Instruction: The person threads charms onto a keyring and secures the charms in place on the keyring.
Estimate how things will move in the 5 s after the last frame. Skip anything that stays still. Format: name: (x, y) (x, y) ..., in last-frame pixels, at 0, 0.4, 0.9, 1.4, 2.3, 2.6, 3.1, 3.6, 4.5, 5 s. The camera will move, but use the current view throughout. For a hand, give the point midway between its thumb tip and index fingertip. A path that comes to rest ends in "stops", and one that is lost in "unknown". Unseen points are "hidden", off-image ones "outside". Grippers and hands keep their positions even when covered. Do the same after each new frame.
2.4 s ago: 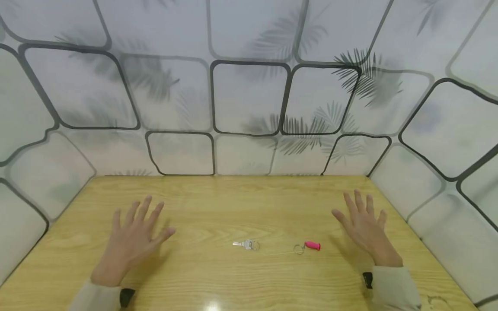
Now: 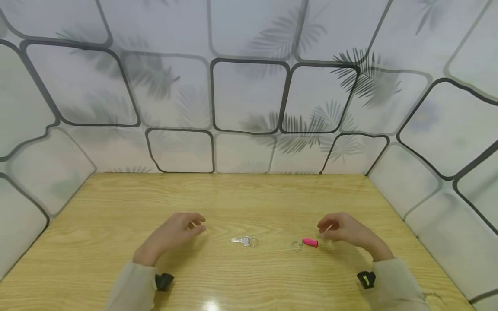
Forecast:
left hand: (207, 225) (210, 220) (217, 219) (225, 221) (236, 225) (238, 226) (243, 231) (245, 232) (246, 241) (245, 241)
right hand: (319, 232) (316, 230) (315, 232) (312, 233) (307, 237) (306, 238) (304, 239) (304, 239) (307, 242) (307, 242)

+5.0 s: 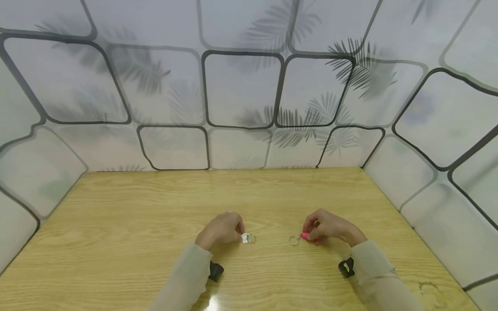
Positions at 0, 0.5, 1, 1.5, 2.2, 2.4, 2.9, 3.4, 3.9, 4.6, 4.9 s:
left hand: (242, 238) (241, 236) (242, 241) (246, 238) (246, 240) (247, 239) (248, 236) (248, 235) (249, 234) (250, 232) (251, 229)

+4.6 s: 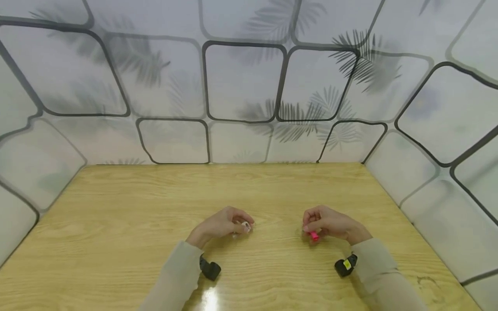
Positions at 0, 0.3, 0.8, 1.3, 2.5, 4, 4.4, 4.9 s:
pink charm with keyring: (312, 234) (313, 235) (313, 238) (310, 235) (306, 235) (296, 235) (292, 235) (288, 236)
right hand: (305, 229) (302, 228) (301, 231) (298, 229) (296, 229) (288, 230) (284, 229) (280, 230)

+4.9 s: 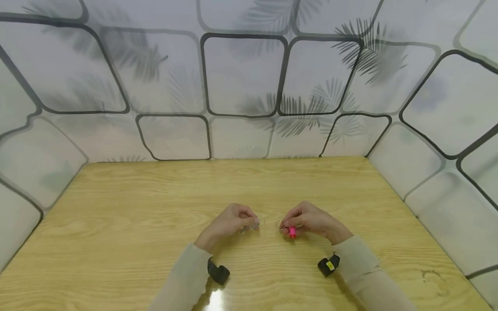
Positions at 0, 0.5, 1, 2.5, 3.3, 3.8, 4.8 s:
right hand: (283, 226) (279, 227) (274, 228) (272, 224) (272, 220) (273, 218) (271, 226)

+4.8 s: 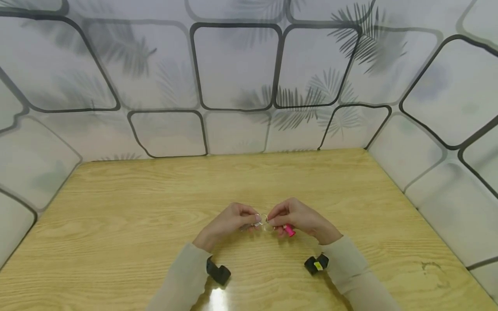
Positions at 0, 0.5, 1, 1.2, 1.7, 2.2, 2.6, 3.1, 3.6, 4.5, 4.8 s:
pink charm with keyring: (288, 230) (287, 226) (282, 222) (280, 222) (282, 228) (274, 235) (272, 231) (272, 231) (273, 231) (267, 225) (267, 224)
right hand: (269, 222) (270, 219) (268, 211) (267, 210) (266, 214) (269, 214) (270, 213) (268, 214) (272, 213) (265, 210) (268, 215)

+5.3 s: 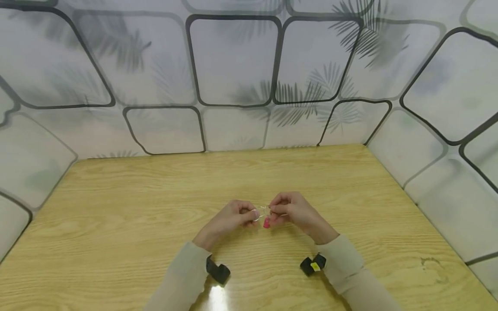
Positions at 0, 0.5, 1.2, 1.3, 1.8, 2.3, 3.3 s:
silver key with ring: (257, 215) (258, 217) (257, 215) (257, 215) (259, 219) (257, 214) (243, 204)
left hand: (258, 216) (259, 219) (257, 216) (257, 216) (260, 220) (257, 215) (240, 203)
right hand: (269, 209) (268, 205) (268, 207) (269, 208) (269, 206) (270, 205) (259, 201)

